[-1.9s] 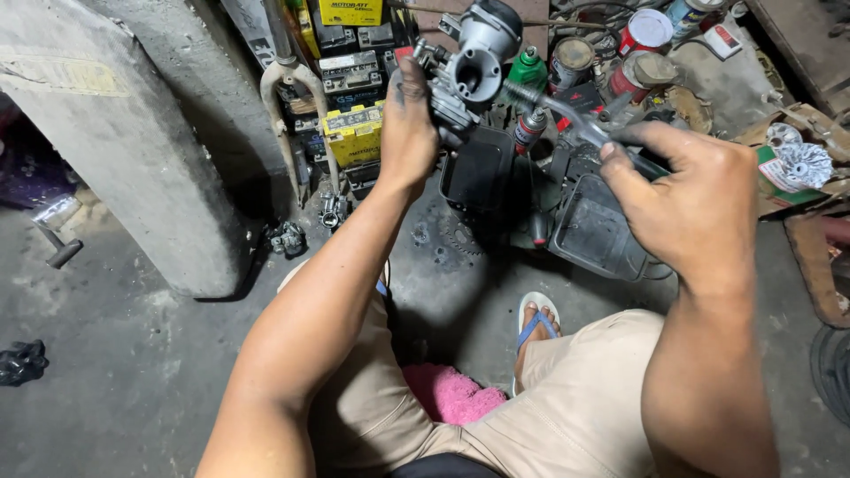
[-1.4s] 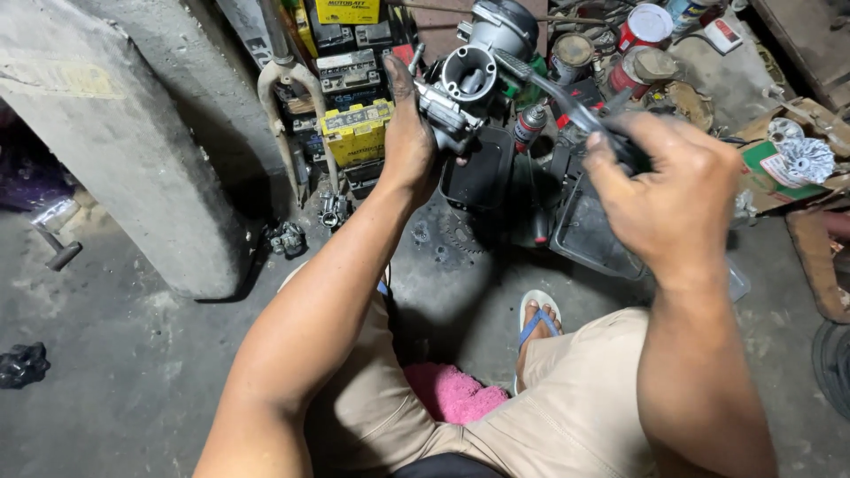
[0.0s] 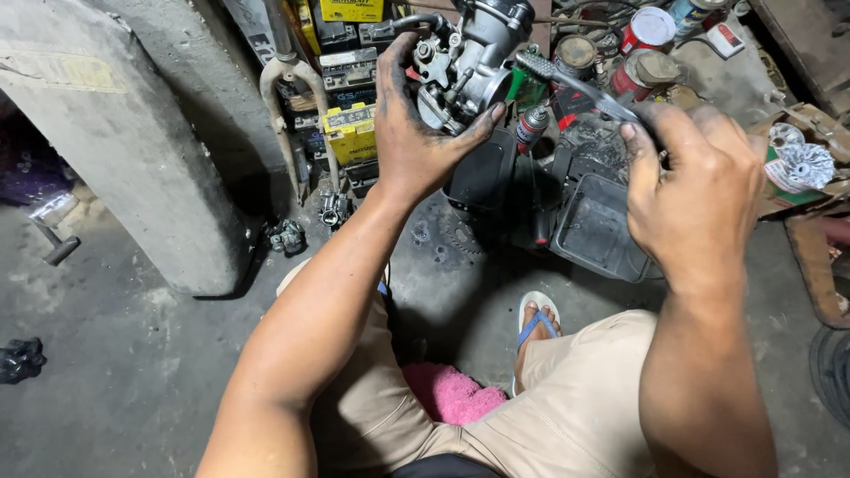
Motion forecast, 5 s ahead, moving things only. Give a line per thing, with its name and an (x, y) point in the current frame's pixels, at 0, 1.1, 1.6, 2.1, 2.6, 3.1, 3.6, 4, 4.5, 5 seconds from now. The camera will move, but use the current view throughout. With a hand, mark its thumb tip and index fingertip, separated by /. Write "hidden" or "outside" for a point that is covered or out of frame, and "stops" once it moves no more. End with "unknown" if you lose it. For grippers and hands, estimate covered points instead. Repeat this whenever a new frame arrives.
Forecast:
silver carburetor with black cap: (467, 66) (476, 78) (477, 77) (487, 87) (479, 78) (476, 76) (486, 77) (482, 76) (477, 72) (462, 66)
gray and black toothbrush: (598, 97) (574, 99) (574, 97) (557, 104) (570, 121) (567, 110) (554, 107) (579, 100) (574, 104) (571, 95)
left hand: (494, 108)/(411, 35) (503, 128)/(424, 46) (505, 126)/(417, 44) (511, 133)/(433, 50) (504, 125)/(425, 46) (501, 119)/(425, 44) (502, 136)/(428, 48) (499, 130)/(423, 47) (504, 117)/(421, 44) (493, 110)/(410, 46)
right hand: (632, 129)/(640, 117) (602, 133)/(614, 120) (601, 132)/(611, 121) (577, 131)/(587, 117) (586, 142)/(602, 134) (590, 137)/(601, 129) (570, 138)/(584, 125) (604, 136)/(621, 131) (597, 137)/(609, 127) (591, 130)/(604, 122)

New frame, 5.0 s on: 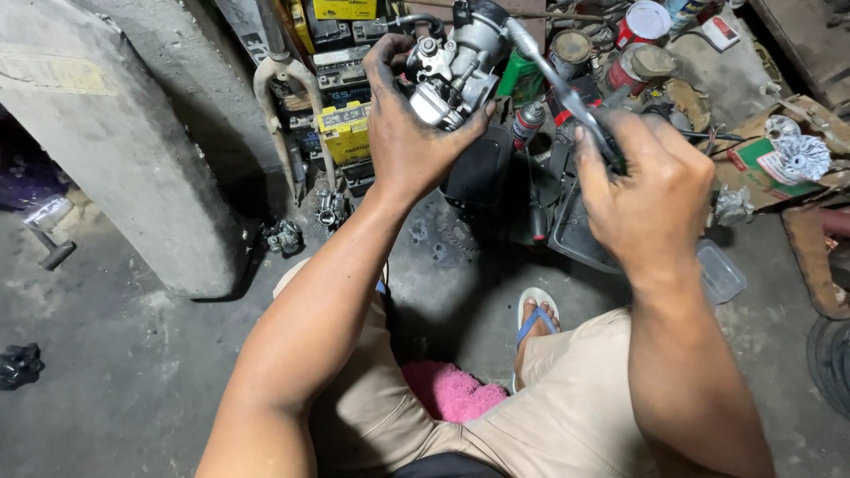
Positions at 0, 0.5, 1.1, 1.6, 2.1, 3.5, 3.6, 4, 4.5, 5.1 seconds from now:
silver carburetor with black cap: (456, 64) (470, 71) (477, 74) (480, 74) (470, 73) (478, 76) (482, 77) (488, 81) (478, 80) (455, 71)
gray and black toothbrush: (564, 92) (584, 93) (581, 100) (576, 115) (559, 112) (592, 111) (596, 105) (572, 116) stops
left hand: (487, 107)/(402, 45) (497, 119)/(411, 44) (496, 135)/(419, 50) (495, 135)/(418, 49) (495, 120)/(412, 47) (498, 130)/(424, 45) (504, 131)/(427, 48) (507, 133)/(429, 50) (505, 125)/(424, 55) (481, 114)/(388, 60)
right hand: (584, 127)/(598, 119) (601, 123)/(613, 117) (602, 132)/(618, 124) (597, 142)/(619, 141) (581, 143)/(593, 133) (612, 143)/(626, 138) (611, 136)/(624, 130) (593, 148)/(601, 132) (588, 147)/(598, 133) (585, 147)/(604, 142)

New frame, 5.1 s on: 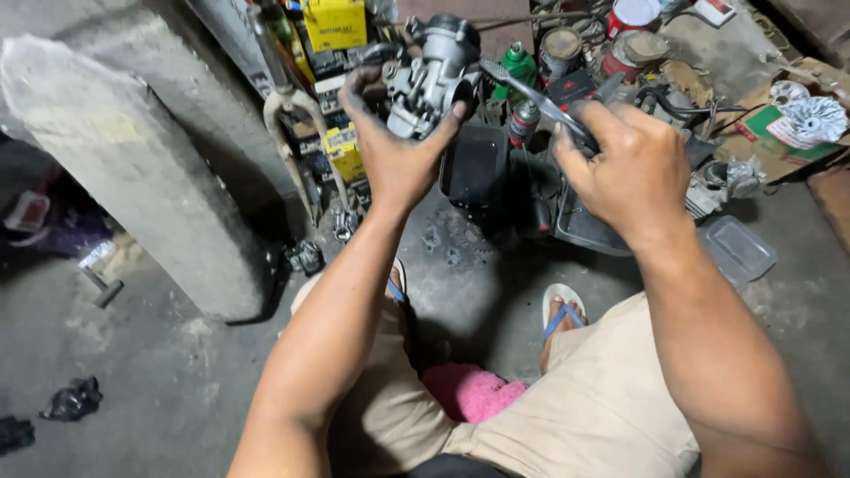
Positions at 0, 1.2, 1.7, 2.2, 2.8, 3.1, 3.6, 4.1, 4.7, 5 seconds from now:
silver carburetor with black cap: (429, 77) (437, 73) (452, 78) (454, 77) (445, 73) (434, 71) (431, 71) (430, 72) (440, 74) (449, 76)
gray and black toothbrush: (545, 104) (557, 92) (559, 95) (549, 91) (542, 86) (553, 81) (553, 76) (552, 75) (556, 74) (573, 59)
left hand: (457, 111)/(369, 76) (401, 79)/(402, 89) (412, 76)/(455, 84) (405, 78)/(470, 86) (394, 80)/(461, 80) (387, 78)/(454, 80) (385, 79)/(447, 76) (386, 79)/(448, 77) (389, 81)/(457, 84) (395, 80)/(455, 80)
right hand: (562, 131)/(580, 123) (579, 116)/(583, 97) (578, 118)/(584, 97) (565, 111)/(566, 91) (556, 107)/(558, 85) (569, 100)/(572, 82) (572, 94)/(572, 77) (571, 95)/(575, 76) (573, 96)/(579, 77) (590, 89)/(593, 71)

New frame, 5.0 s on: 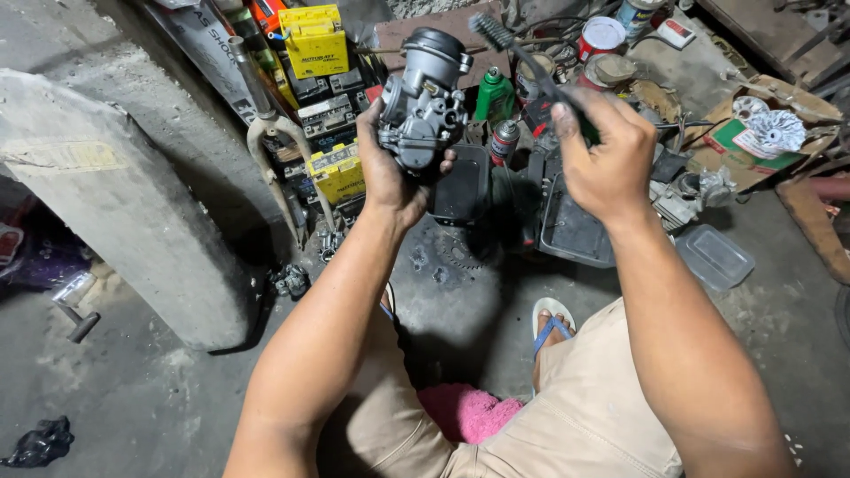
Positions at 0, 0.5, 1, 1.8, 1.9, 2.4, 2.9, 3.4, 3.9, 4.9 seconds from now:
silver carburetor with black cap: (425, 98) (445, 99) (442, 94) (444, 93) (445, 94) (460, 82) (468, 96) (437, 106) (444, 111) (432, 112)
gray and black toothbrush: (542, 80) (533, 90) (537, 88) (539, 88) (539, 87) (548, 83) (561, 95) (547, 99) (538, 101) (533, 93)
left hand: (372, 103)/(431, 103) (410, 112)/(406, 96) (433, 124)/(396, 92) (463, 143)/(390, 81) (465, 143)/(393, 80) (446, 141)/(433, 91) (454, 150)/(440, 101) (448, 163)/(365, 94) (446, 168)/(370, 91) (407, 126)/(405, 133)
right hand: (560, 107)/(562, 91) (549, 114)/(553, 93) (554, 114)/(559, 96) (558, 114)/(563, 96) (557, 113)/(563, 94) (566, 112)/(568, 94) (578, 118)/(582, 102) (565, 121)/(570, 103) (558, 126)/(563, 109) (556, 116)/(553, 109)

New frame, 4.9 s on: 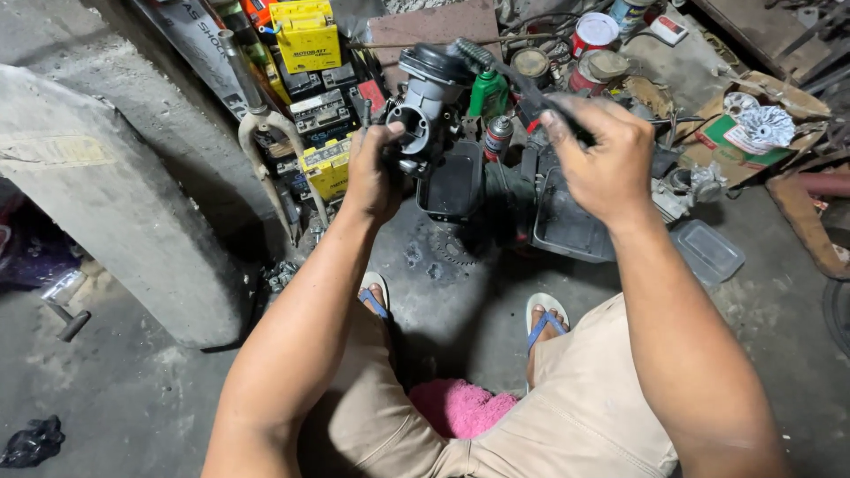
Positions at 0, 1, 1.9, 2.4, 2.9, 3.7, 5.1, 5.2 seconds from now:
silver carburetor with black cap: (425, 106) (416, 112) (409, 111) (406, 110) (405, 108) (408, 105) (401, 100) (402, 98)
gray and black toothbrush: (526, 88) (525, 100) (517, 98) (524, 98) (530, 93) (515, 103) (500, 118) (491, 137)
left hand: (401, 121)/(398, 128) (375, 117)/(409, 112) (371, 116)/(416, 106) (368, 111)/(406, 104) (366, 107)/(407, 102) (385, 110)/(407, 110) (366, 103)/(411, 97) (364, 102)/(393, 98)
right hand: (549, 111)/(546, 104) (546, 114)/(546, 95) (543, 118)/(543, 98) (545, 114)/(541, 105) (552, 111)/(546, 99) (536, 121)/(531, 110) (519, 142)/(522, 120) (510, 154)/(510, 133)

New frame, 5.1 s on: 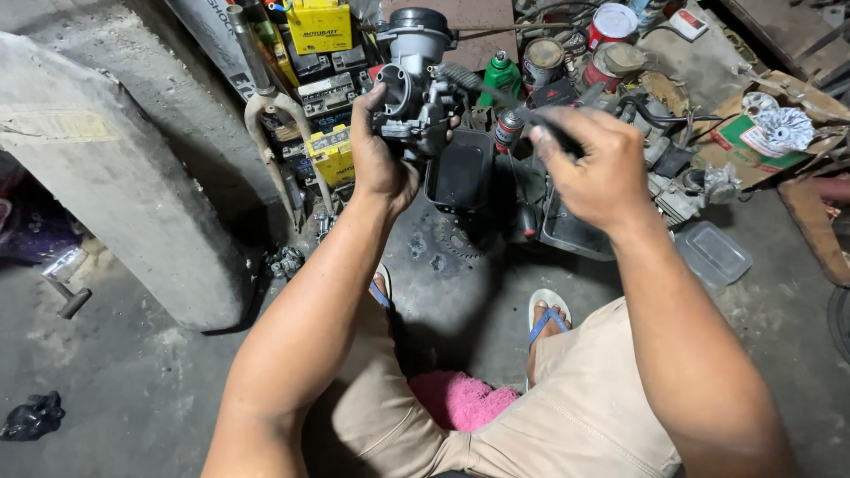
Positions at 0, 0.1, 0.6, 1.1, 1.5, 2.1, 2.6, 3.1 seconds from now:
silver carburetor with black cap: (416, 85) (417, 83) (409, 83) (408, 85) (408, 84) (426, 92) (428, 90) (442, 105)
gray and black toothbrush: (518, 108) (507, 127) (502, 127) (485, 142) (488, 136) (493, 132) (498, 147) (532, 132)
left hand: (379, 87)/(425, 82) (377, 86)/(407, 83) (367, 89)/(400, 84) (365, 91)/(411, 86) (363, 90)/(401, 85) (384, 91)/(420, 94) (384, 90)/(404, 85) (412, 93)/(424, 109)
right hand: (537, 133)/(541, 111) (527, 146)/(527, 124) (527, 149)/(534, 132) (510, 168)/(511, 147) (510, 163)/(515, 143) (519, 160)/(522, 138) (524, 168)/(535, 147) (567, 144)/(553, 122)

